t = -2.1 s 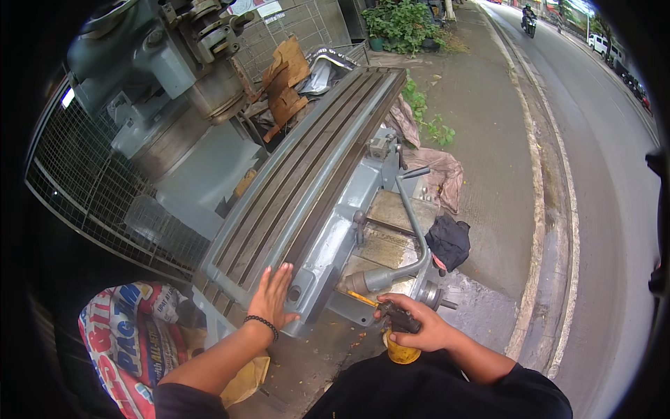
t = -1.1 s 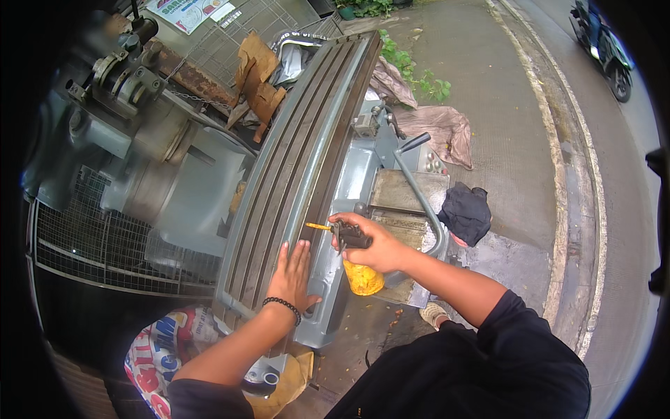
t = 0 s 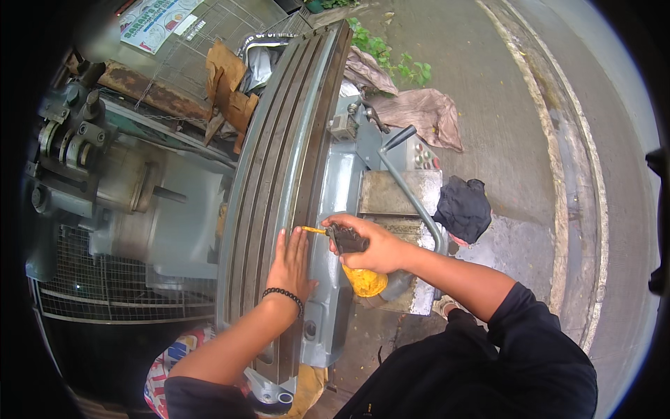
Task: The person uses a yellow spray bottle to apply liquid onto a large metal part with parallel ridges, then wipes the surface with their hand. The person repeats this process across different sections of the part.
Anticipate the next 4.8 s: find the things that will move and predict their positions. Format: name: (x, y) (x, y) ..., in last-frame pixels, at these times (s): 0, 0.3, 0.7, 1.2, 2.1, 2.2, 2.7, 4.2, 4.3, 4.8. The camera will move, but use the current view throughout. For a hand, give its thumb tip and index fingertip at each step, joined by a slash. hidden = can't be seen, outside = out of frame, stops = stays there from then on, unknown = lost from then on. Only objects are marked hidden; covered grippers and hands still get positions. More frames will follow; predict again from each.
yellow oil spray can: (362, 268) (365, 248) (373, 266) (375, 252) (361, 214) (364, 206) (378, 206) (567, 248) (568, 249) (552, 153)
left hand: (315, 282)/(305, 240) (319, 249)/(310, 210) (304, 300)/(299, 262) (291, 222)/(302, 199) (291, 214)/(302, 197) (294, 207)/(304, 190) (292, 244)/(299, 224) (394, 367)/(375, 351) (397, 375)/(378, 362) (431, 337)/(412, 337)
right hand: (344, 259)/(323, 224) (351, 240)/(334, 202) (357, 256)/(339, 219) (357, 243)/(341, 206) (343, 198)/(331, 171) (346, 191)/(335, 164) (364, 188)/(355, 160) (574, 232)/(554, 184) (574, 233)/(554, 183) (550, 147)/(518, 113)

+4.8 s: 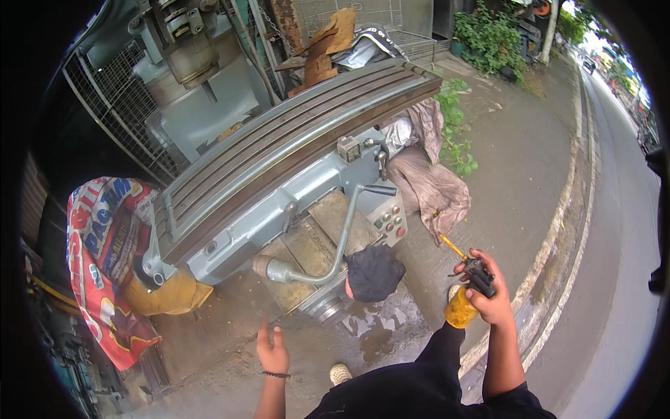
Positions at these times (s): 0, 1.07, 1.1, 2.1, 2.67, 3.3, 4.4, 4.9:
yellow oil spray can: (467, 299) (387, 137) (386, 137) (423, 99) (436, 89) (447, 88) (416, 110) (469, 89)
left hand: (278, 328)/(269, 317) (296, 165)/(309, 178) (295, 166)/(309, 179) (303, 154)/(314, 173) (265, 175)/(280, 190) (352, 117)/(359, 145) (349, 130)/(358, 137) (398, 99)/(379, 117)
right hand: (469, 293)/(473, 250) (378, 144)/(349, 132) (378, 144)/(349, 134) (421, 105)/(394, 95) (436, 94)/(410, 84) (447, 93)/(421, 83) (419, 116)/(394, 108) (470, 94)/(450, 80)

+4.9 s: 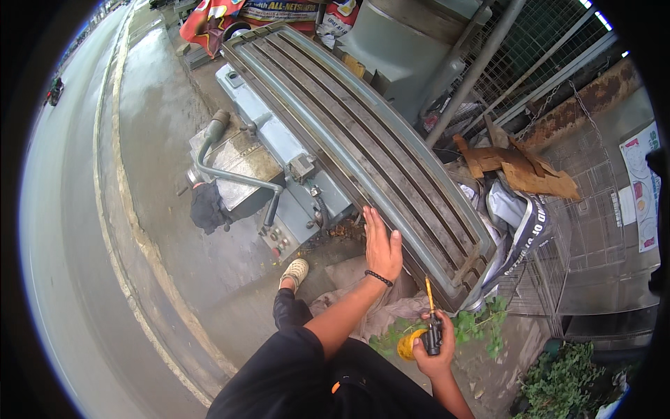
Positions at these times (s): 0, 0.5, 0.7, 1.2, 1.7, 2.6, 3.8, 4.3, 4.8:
yellow oil spray can: (420, 340) (420, 361) (421, 360) (403, 293) (408, 295) (430, 367) (419, 311) (430, 341) (416, 353)
left hand: (395, 229)/(370, 207) (391, 211)/(359, 190) (415, 265)/(393, 232) (373, 229)/(357, 197) (391, 253)/(382, 228) (437, 280)/(416, 248) (404, 256)/(388, 227) (430, 287)/(417, 261) (426, 277)/(408, 248)
right hand: (414, 340)/(437, 312) (413, 363)/(436, 336) (414, 361)/(438, 334) (393, 291)/(402, 255) (399, 300)/(409, 267) (424, 367)/(441, 344) (410, 310)/(420, 277) (422, 341)/(434, 313) (409, 354)/(424, 326)

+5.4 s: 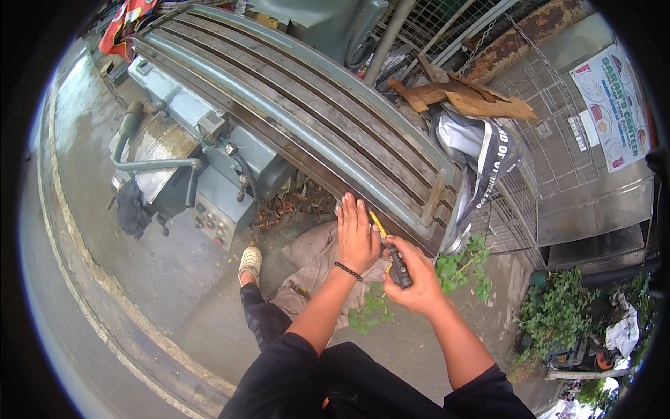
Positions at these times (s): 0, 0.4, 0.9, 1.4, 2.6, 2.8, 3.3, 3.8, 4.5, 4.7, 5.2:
yellow oil spray can: (397, 272) (416, 306) (395, 283) (411, 319) (401, 342) (372, 312) (351, 315) (338, 321) (354, 322) (366, 318) (364, 288)
left hand: (373, 228)/(357, 199) (416, 252)/(393, 223) (374, 232)/(358, 204) (428, 262)/(406, 233) (328, 275)/(347, 261) (313, 247)/(334, 240) (351, 218)/(379, 234) (366, 219)/(375, 226) (322, 243)/(347, 243) (329, 264)/(335, 252) (317, 181)/(331, 200)
right hand: (388, 277)/(390, 238) (409, 307)/(421, 272) (387, 290)/(396, 255) (401, 321)/(419, 290) (394, 335)/(420, 307) (367, 299)/(401, 276) (354, 304)/(388, 300) (341, 312)/(377, 311) (354, 310)/(391, 304) (360, 310)/(395, 292) (353, 290)/(364, 257)

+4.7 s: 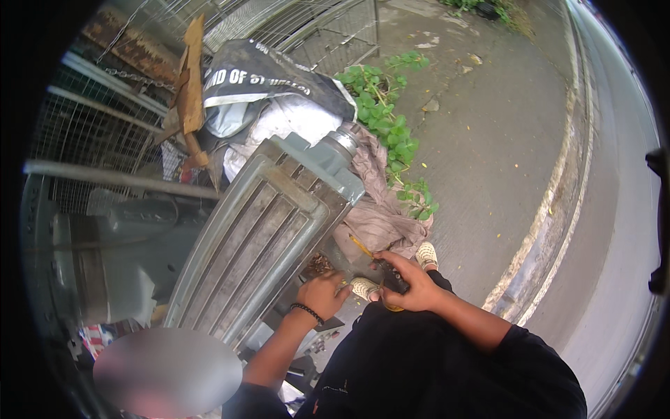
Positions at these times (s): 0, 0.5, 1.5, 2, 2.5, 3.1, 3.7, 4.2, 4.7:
yellow oil spray can: (393, 290) (371, 270) (478, 227) (451, 235) (452, 242) (454, 240) (389, 289) (299, 321) (297, 317)
left hand: (348, 289)/(340, 274) (279, 296)/(296, 268) (321, 235)/(325, 214) (272, 299)/(264, 271) (270, 304)/(274, 289) (280, 288)/(277, 253) (264, 345)/(261, 318) (260, 350)/(258, 320) (264, 340)/(259, 317)
right hand: (385, 291)/(376, 256) (372, 278)/(342, 269) (472, 222)/(458, 196) (444, 231)/(424, 208) (444, 238)/(423, 217) (447, 238)/(426, 216) (387, 293)/(354, 283) (300, 326)/(269, 320) (302, 320)/(271, 317)

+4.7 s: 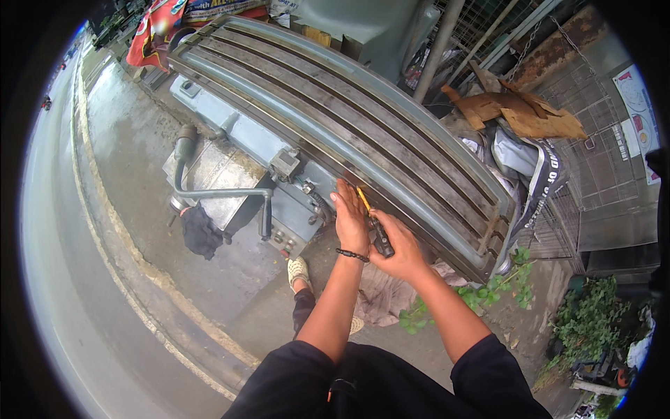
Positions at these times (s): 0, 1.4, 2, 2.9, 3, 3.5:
yellow oil spray can: (380, 243) (420, 342) (415, 345) (361, 329) (356, 329) (309, 338)
left hand: (332, 193)/(341, 180) (405, 213)/(386, 210) (322, 149)/(313, 151) (302, 249)/(302, 235) (288, 265)/(289, 250) (208, 383)/(204, 384)
right hand: (374, 247)/(377, 210) (413, 341)/(424, 311) (409, 343)/(421, 314) (355, 327)/(359, 296) (351, 327)/(355, 297) (302, 333)/(303, 306)

